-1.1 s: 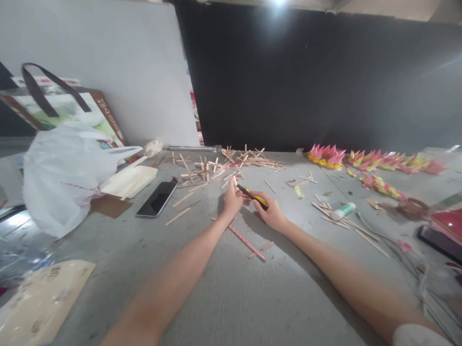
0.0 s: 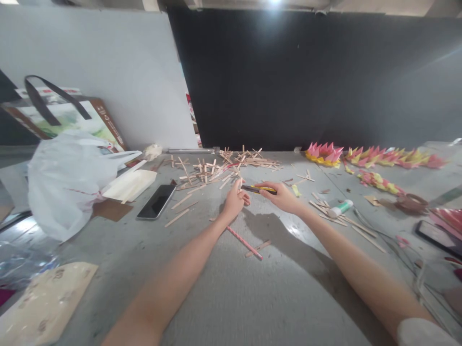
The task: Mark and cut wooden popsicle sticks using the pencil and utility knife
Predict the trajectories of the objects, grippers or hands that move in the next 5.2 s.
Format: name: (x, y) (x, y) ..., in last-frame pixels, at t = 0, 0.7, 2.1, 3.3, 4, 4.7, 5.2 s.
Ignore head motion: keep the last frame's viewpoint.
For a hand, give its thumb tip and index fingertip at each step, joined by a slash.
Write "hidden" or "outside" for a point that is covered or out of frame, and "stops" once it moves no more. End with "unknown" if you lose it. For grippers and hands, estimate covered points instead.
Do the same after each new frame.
yellow and black utility knife: (261, 189) (273, 176) (264, 183) (263, 185) (261, 185) (258, 187) (256, 191)
left hand: (246, 192)/(246, 182) (243, 187)/(240, 182) (243, 184)/(240, 185) (243, 184)/(242, 187) (242, 184)/(239, 185) (241, 183)/(240, 185) (244, 187)/(246, 183)
right hand: (261, 190)/(254, 188) (278, 175)/(273, 172) (271, 186)/(266, 187) (270, 188)/(264, 188) (270, 187)/(263, 188) (265, 195)/(260, 189) (264, 196)/(258, 191)

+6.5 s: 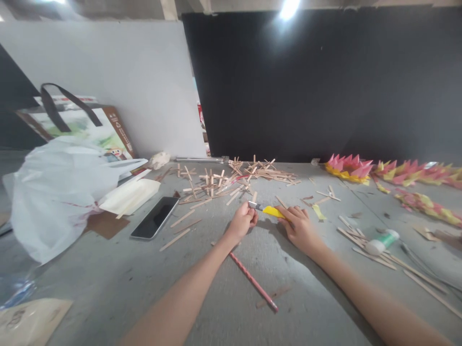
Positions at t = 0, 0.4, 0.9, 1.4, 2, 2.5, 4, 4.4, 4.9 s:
yellow and black utility knife: (270, 210) (271, 209) (271, 209) (284, 200) (270, 210) (283, 200) (278, 210) stops
left hand: (259, 207)/(254, 212) (258, 205)/(253, 212) (256, 203)/(254, 212) (258, 204)/(260, 207) (256, 202)/(255, 208) (254, 200)/(257, 201) (253, 201)/(248, 200) (255, 199)/(254, 200) (253, 197)/(258, 197)
right hand: (281, 218)/(273, 207) (282, 217)/(274, 206) (281, 216)/(275, 207) (290, 208)/(286, 203) (279, 218)/(274, 211) (289, 207)/(286, 204) (284, 217)/(280, 213) (284, 217)/(280, 214) (284, 217)/(281, 217)

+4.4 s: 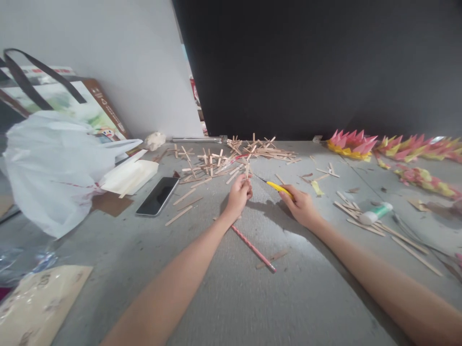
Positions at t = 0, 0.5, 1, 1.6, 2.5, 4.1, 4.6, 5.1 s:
yellow and black utility knife: (275, 186) (274, 186) (272, 188) (272, 189) (274, 186) (293, 175) (306, 170) (299, 179)
wooden popsicle stick: (246, 173) (248, 173) (249, 174) (250, 173) (250, 173) (267, 198) (264, 210) (264, 210)
left hand: (253, 177)/(252, 178) (250, 175)/(256, 175) (252, 177)/(258, 178) (254, 177)/(258, 175) (254, 178)/(252, 166) (268, 197)/(262, 202) (265, 199)/(268, 202) (258, 207)/(270, 206)
right hand: (281, 193)/(277, 190) (281, 193)/(278, 193) (281, 195)/(281, 204) (280, 195)/(282, 205) (283, 192)/(283, 203) (295, 184)/(295, 175) (302, 181)/(298, 174) (292, 186)/(298, 173)

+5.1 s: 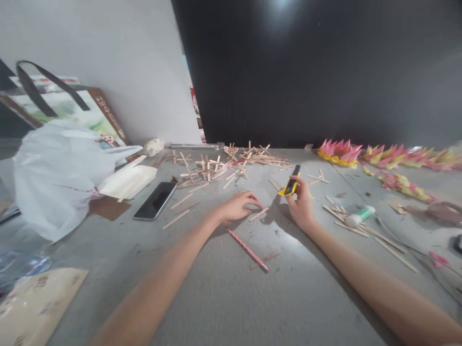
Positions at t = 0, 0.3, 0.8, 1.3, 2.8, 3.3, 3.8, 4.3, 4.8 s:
yellow and black utility knife: (291, 185) (297, 184) (292, 179) (272, 177) (265, 175) (265, 177) (272, 187) (269, 190) (268, 190)
left hand: (254, 211)/(265, 210) (256, 217)/(267, 215) (259, 219)/(260, 204) (260, 220)/(254, 194) stops
right hand: (285, 191)/(290, 178) (291, 187)/(291, 182) (297, 174)/(295, 179) (267, 156)/(274, 172) (264, 161)/(265, 170) (266, 161)/(266, 171) (266, 167)/(275, 183) (261, 176)/(271, 187) (260, 176)/(270, 187)

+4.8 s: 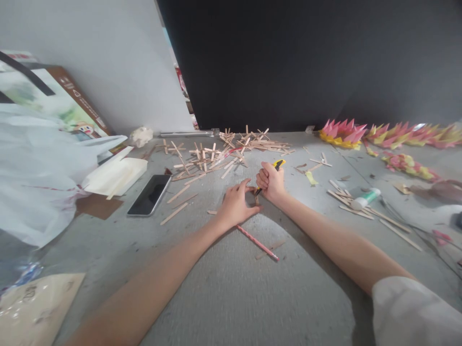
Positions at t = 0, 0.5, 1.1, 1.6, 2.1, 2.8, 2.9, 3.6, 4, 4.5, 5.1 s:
left hand: (260, 208)/(254, 179) (261, 208)/(254, 179) (260, 207)/(253, 180) (260, 206)/(256, 190) (244, 203)/(250, 185) (238, 202)/(247, 198) (239, 204)/(250, 200) (238, 201)/(258, 199) (237, 200)/(254, 196) (240, 203)/(248, 211) (239, 205)/(251, 211)
right hand: (260, 164)/(271, 174) (260, 163)/(272, 175) (257, 166)/(269, 178) (250, 169)/(262, 181) (249, 171)/(260, 184) (249, 172)/(261, 185) (251, 172)/(263, 184) (255, 171)/(267, 184) (255, 171)/(268, 184) (255, 169)/(268, 181) (254, 166)/(265, 179)

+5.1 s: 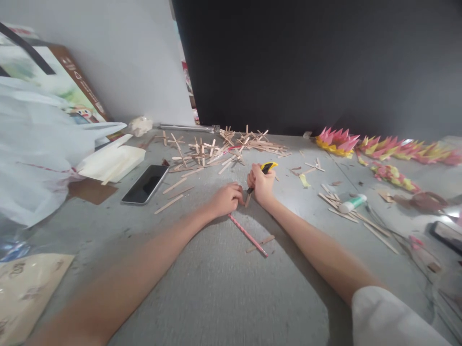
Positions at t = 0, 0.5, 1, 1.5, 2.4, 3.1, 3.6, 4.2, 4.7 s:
wooden popsicle stick: (248, 200) (247, 201) (247, 201) (247, 200) (248, 199) (240, 198) (245, 199) (237, 196) (245, 201)
left hand: (234, 201)/(244, 208) (238, 201)/(246, 210) (240, 200)/(246, 210) (236, 201)/(246, 209) (234, 196)/(251, 194) (222, 197)/(237, 201) (229, 194)/(247, 193) (224, 191)/(241, 194) (226, 209)/(240, 212)
right hand: (251, 164)/(261, 177) (263, 163)/(270, 176) (263, 163)/(269, 176) (260, 165)/(268, 177) (252, 166)/(262, 178) (246, 170)/(256, 183) (250, 170)/(261, 183) stops

